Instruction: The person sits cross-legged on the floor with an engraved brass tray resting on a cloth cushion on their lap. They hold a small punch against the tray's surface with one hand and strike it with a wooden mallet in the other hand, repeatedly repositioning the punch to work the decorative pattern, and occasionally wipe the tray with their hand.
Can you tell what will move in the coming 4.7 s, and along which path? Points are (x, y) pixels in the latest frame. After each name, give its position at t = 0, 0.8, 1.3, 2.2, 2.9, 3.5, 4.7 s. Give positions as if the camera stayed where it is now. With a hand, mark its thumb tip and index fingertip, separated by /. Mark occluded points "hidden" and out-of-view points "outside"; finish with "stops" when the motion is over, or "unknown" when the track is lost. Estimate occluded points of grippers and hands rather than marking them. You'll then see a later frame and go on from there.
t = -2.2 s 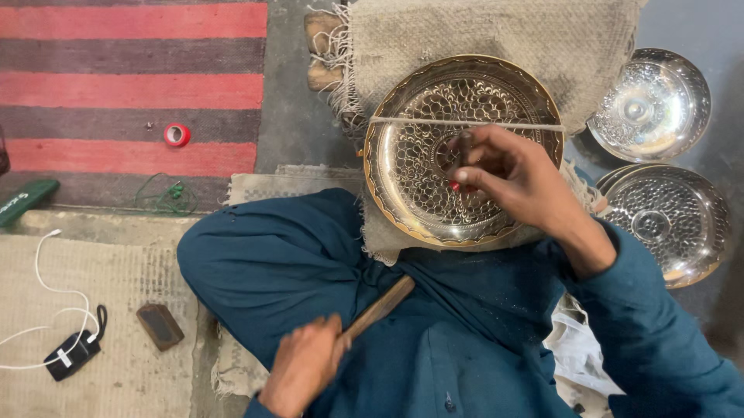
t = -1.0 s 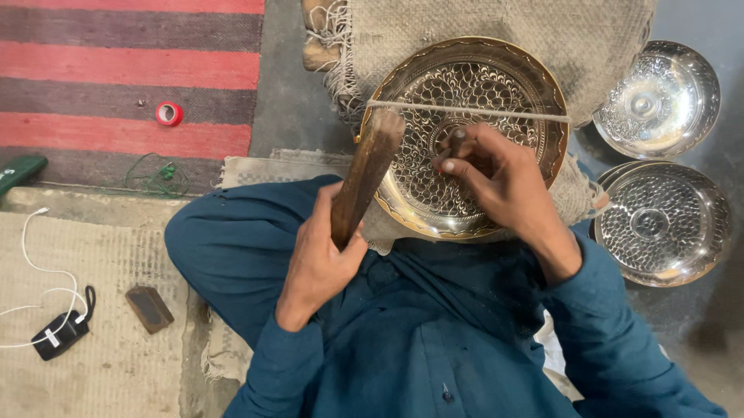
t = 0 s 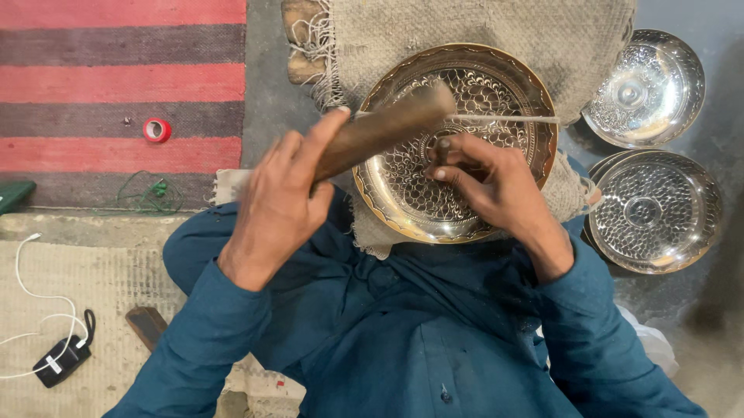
wooden mallet stick: (343, 149) (334, 154) (353, 132) (342, 139) (349, 165) (310, 169) (326, 151)
left hand: (316, 181)/(344, 113) (315, 171)/(346, 108) (321, 172)/(337, 110) (309, 151)/(338, 107) (333, 212)/(332, 146) (298, 187)/(317, 127) (308, 170)/(326, 112)
right hand: (441, 176)/(432, 155) (435, 169)/(438, 147) (436, 168)/(439, 145) (436, 167)/(438, 143) (437, 167)/(434, 150) (431, 161)/(427, 151) (432, 161)/(435, 146)

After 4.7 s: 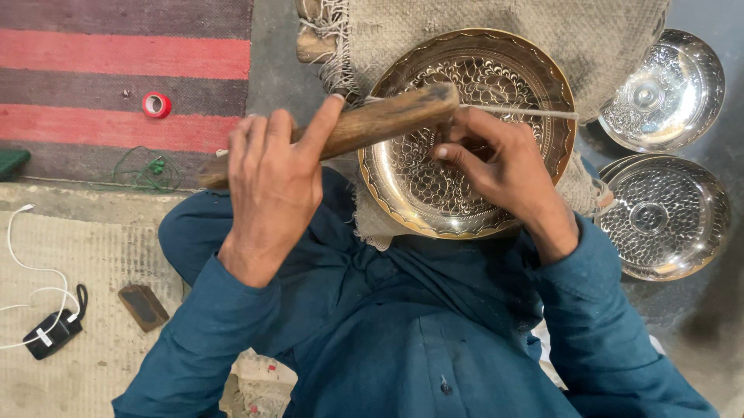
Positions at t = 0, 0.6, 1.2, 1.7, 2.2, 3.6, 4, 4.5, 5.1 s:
wooden mallet stick: (331, 136) (332, 138) (342, 117) (358, 142) (337, 138) (339, 138) (349, 131) (347, 139) (343, 137)
left hand: (311, 155)/(334, 95) (316, 158)/(329, 91) (308, 153)/(327, 85) (332, 193)/(335, 124) (314, 156)/(349, 92) (317, 160)/(337, 97) (318, 161)/(333, 97) (328, 167)/(336, 96) (321, 157)/(329, 88)

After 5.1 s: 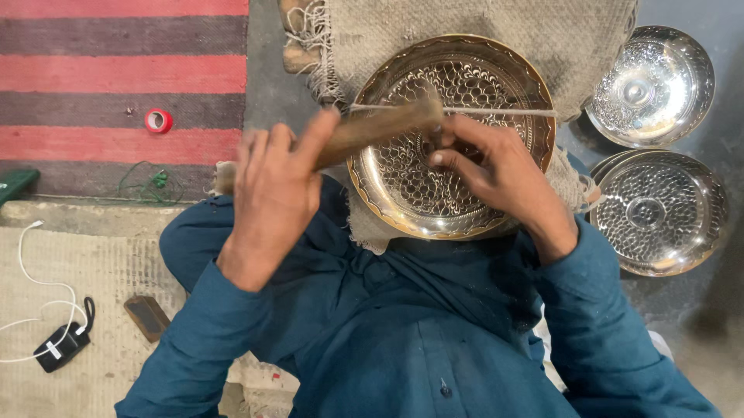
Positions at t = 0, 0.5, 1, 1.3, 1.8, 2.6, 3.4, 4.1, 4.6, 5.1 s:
wooden mallet stick: (334, 144) (298, 158) (311, 231) (333, 219) (338, 214) (343, 215) (337, 187) (333, 167) (332, 183) (333, 185)
small metal punch with red band: (436, 140) (484, 117) (417, 142) (413, 144) (427, 128) (427, 144) (412, 155) (411, 153) (415, 154) (415, 158)
left hand: (314, 165)/(317, 98) (303, 208)/(289, 169) (333, 258)/(317, 233) (349, 258)/(329, 215) (351, 257)/(332, 215) (357, 259)/(338, 216) (328, 233)/(308, 176) (323, 218)/(311, 155) (322, 215)/(316, 154) (326, 215)/(309, 153)
right hand: (435, 161)/(436, 150) (476, 128)/(474, 112) (424, 163)/(415, 153) (425, 161)/(411, 145) (438, 149)/(424, 127) (434, 163)/(422, 150) (421, 172)/(411, 158) (419, 172)/(410, 159) (422, 173)/(411, 158) (424, 168)/(404, 156)

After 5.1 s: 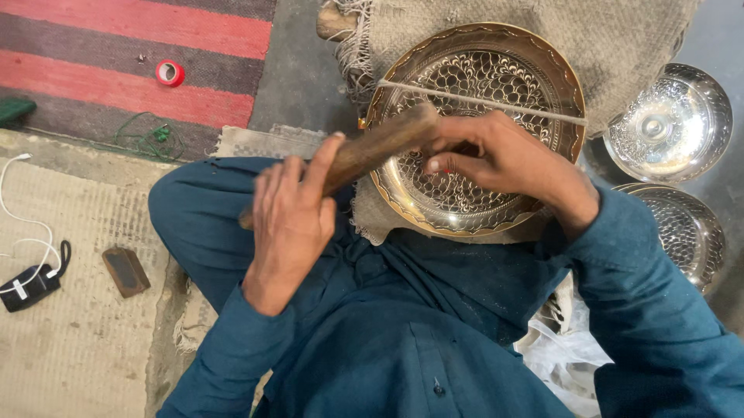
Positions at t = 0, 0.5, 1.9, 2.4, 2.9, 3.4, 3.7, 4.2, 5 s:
wooden mallet stick: (342, 165) (330, 140) (340, 133) (350, 151) (342, 116) (336, 150) (348, 133) (348, 143) (338, 132)
small metal punch with red band: (428, 153) (423, 149) (468, 136) (440, 156) (439, 156) (437, 155) (435, 156) (434, 154) (430, 158)
left hand: (329, 195)/(324, 127) (319, 190)/(325, 123) (313, 189)/(317, 113) (323, 203)/(330, 137) (317, 181)/(324, 105) (311, 173)/(333, 114) (317, 174)/(330, 111) (313, 170)/(329, 106) (308, 163)/(326, 105)
right hand: (435, 165)/(417, 150) (430, 170)/(415, 151) (461, 154)/(457, 144) (436, 177)/(436, 154) (438, 175)/(436, 160) (433, 176)/(435, 167) (435, 174)/(434, 161) (434, 172)/(429, 160) (437, 172)/(427, 159)

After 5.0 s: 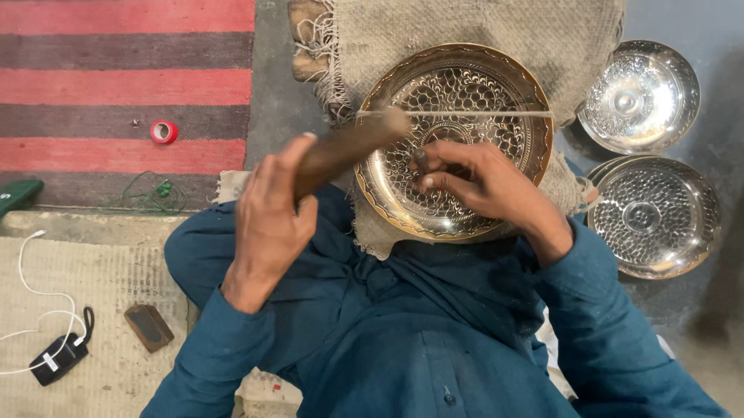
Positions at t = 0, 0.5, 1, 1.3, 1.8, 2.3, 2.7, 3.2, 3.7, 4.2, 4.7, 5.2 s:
wooden mallet stick: (329, 160) (333, 148) (363, 115) (351, 135) (348, 131) (333, 109) (357, 123) (333, 141) (350, 132) (364, 114) (342, 136) (355, 106)
small metal punch with red band: (420, 168) (433, 164) (435, 167) (451, 159) (444, 174) (440, 180) (434, 171) (433, 174) (432, 170) stops
left hand: (306, 194)/(314, 137) (308, 204)/(307, 143) (312, 178)/(339, 110) (307, 190)/(326, 123) (314, 196)/(335, 133) (313, 162)/(350, 102) (315, 195)/(333, 130) (308, 187)/(337, 125) (317, 189)/(334, 124) (310, 187)/(333, 127) (306, 178)/(329, 122) (310, 178)/(321, 115)
right hand: (428, 180)/(417, 169) (432, 182)/(428, 171) (431, 186)/(433, 173) (444, 171)/(440, 156) (437, 187)/(436, 168) (433, 192)/(435, 172) (431, 188)/(431, 164) (430, 190)/(430, 169) (428, 188)/(427, 167) (429, 190)/(426, 168) (424, 188)/(427, 177) (425, 190)/(425, 170)

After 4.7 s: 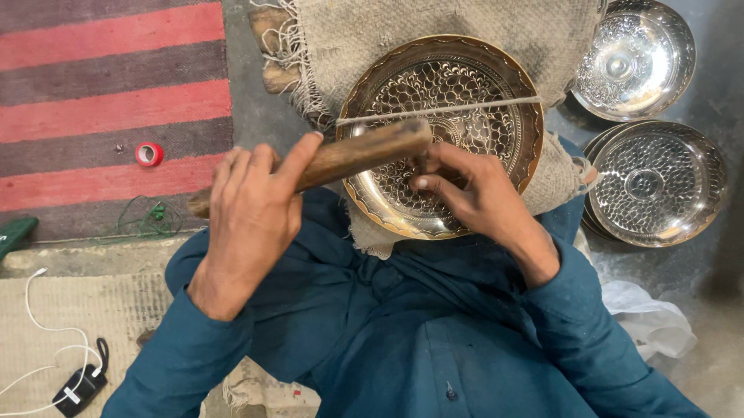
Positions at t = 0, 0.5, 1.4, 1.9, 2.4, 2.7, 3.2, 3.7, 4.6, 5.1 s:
wooden mallet stick: (314, 168) (323, 135) (350, 338) (381, 320) (381, 320) (353, 334) (334, 319) (312, 228) (302, 143) (315, 156)
small metal punch with red band: (421, 166) (419, 166) (587, 101) (561, 101) (614, 98) (624, 94) (451, 127) (431, 135) (426, 145) (428, 135)
left hand: (296, 189)/(311, 130) (300, 189)/(302, 123) (344, 337)/(340, 314) (389, 215)/(371, 211) (316, 174)/(317, 169) (356, 305)/(345, 303) (323, 324)/(325, 313) (331, 261)/(309, 216) (305, 199)/(307, 125) (310, 199)/(307, 126)
right hand: (417, 184)/(420, 171) (419, 185)/(417, 165) (561, 94)/(567, 90) (540, 107)/(537, 90) (581, 95)/(584, 100) (632, 100)/(625, 87) (451, 150)/(445, 131) (434, 154)/(425, 127) (428, 167)/(418, 152) (426, 157)/(429, 131)

